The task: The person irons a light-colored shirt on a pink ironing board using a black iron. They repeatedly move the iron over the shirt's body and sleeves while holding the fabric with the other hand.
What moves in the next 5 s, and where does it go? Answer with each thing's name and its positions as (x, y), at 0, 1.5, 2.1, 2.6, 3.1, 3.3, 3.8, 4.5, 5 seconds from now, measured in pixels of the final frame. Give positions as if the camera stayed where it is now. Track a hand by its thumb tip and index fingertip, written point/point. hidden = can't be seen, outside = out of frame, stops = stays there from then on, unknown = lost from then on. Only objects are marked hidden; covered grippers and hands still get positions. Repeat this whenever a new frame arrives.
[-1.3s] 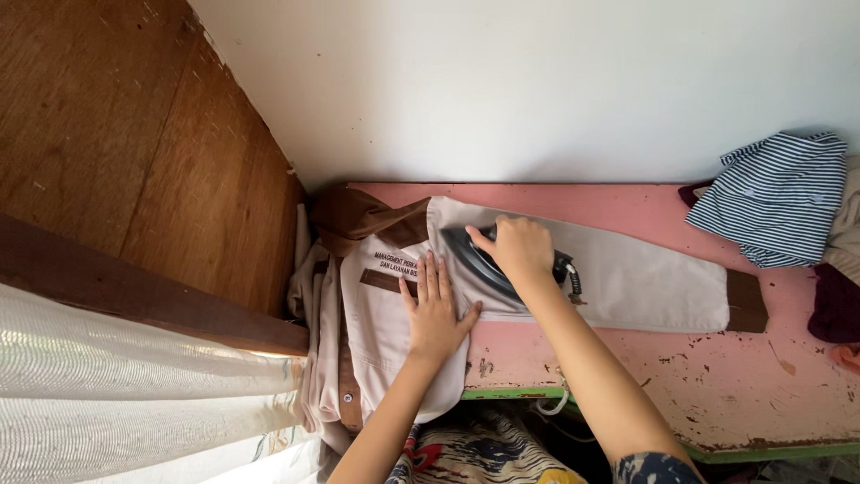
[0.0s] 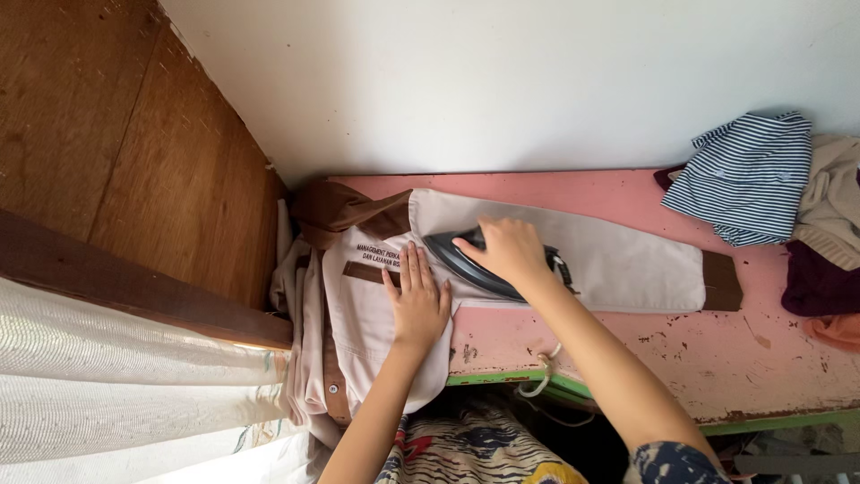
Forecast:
black iron: (489, 263) (571, 269) (612, 280) (634, 278) (645, 267) (650, 281) (657, 265) (544, 283) (486, 280)
left hand: (446, 282)/(417, 250) (474, 253)/(464, 221) (476, 252)/(465, 220) (475, 251)/(462, 219) (474, 252)/(461, 221) (474, 251)/(461, 220) (477, 252)/(465, 221) (465, 292)/(421, 248) (458, 297)/(422, 247)
right hand: (456, 243)/(486, 227) (550, 241)/(579, 244) (598, 281)/(620, 264) (623, 277)/(641, 258) (631, 236)/(662, 236) (634, 286)/(650, 263) (639, 235)/(674, 234) (524, 263)/(548, 249) (459, 249)/(491, 244)

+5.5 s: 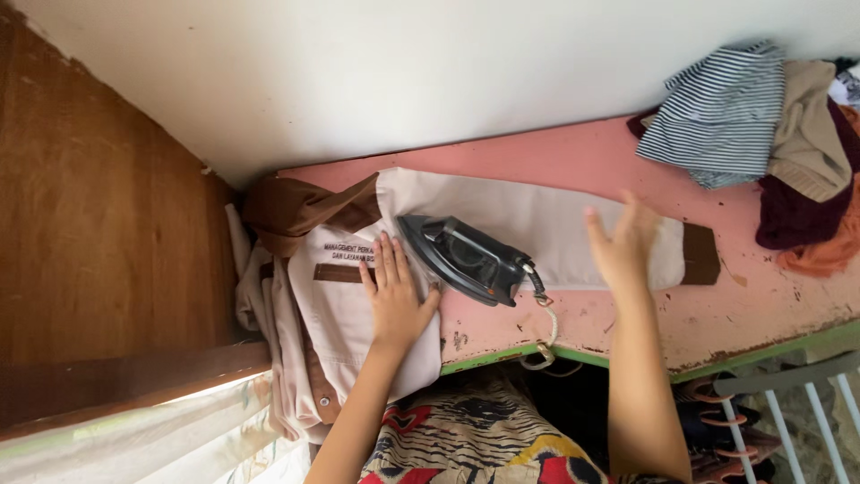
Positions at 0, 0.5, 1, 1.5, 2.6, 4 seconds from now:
black iron: (465, 259) (465, 259) (465, 259) (433, 245) (425, 240) (464, 232)
left hand: (437, 286)/(391, 242) (439, 288)/(402, 240) (419, 278)/(390, 244) (418, 280)/(389, 246) (393, 229)/(376, 189) (413, 213)/(406, 177)
right hand: (586, 210)/(624, 185) (634, 224)/(674, 201) (509, 246)/(505, 218) (419, 220)/(438, 209) (415, 210)/(437, 194) (459, 199)/(480, 199)

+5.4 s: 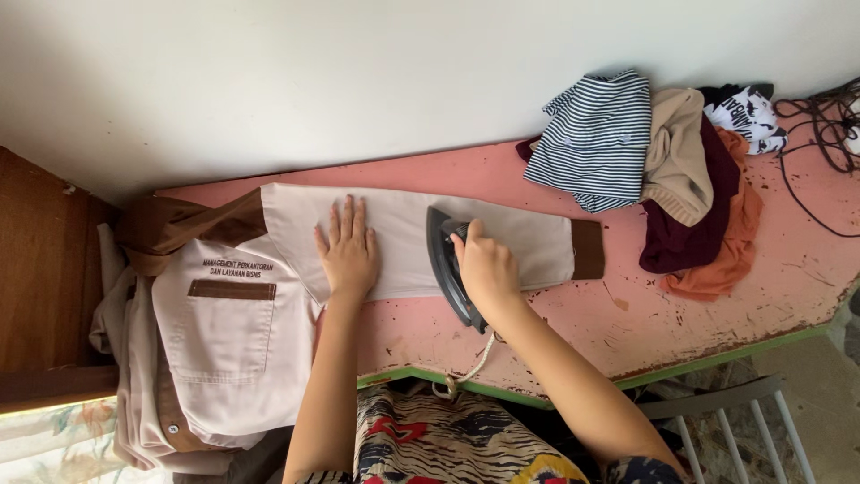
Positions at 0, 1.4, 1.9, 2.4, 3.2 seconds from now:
black iron: (460, 268) (511, 234) (538, 246) (533, 265) (364, 268)
left hand: (370, 232)/(359, 201) (367, 233)/(355, 203) (368, 233)/(355, 203) (291, 273)/(260, 242) (317, 320)/(267, 280)
right hand: (453, 237)/(476, 240) (509, 199)/(533, 197) (541, 213)/(570, 211) (526, 246)/(549, 222) (329, 273)/(369, 255)

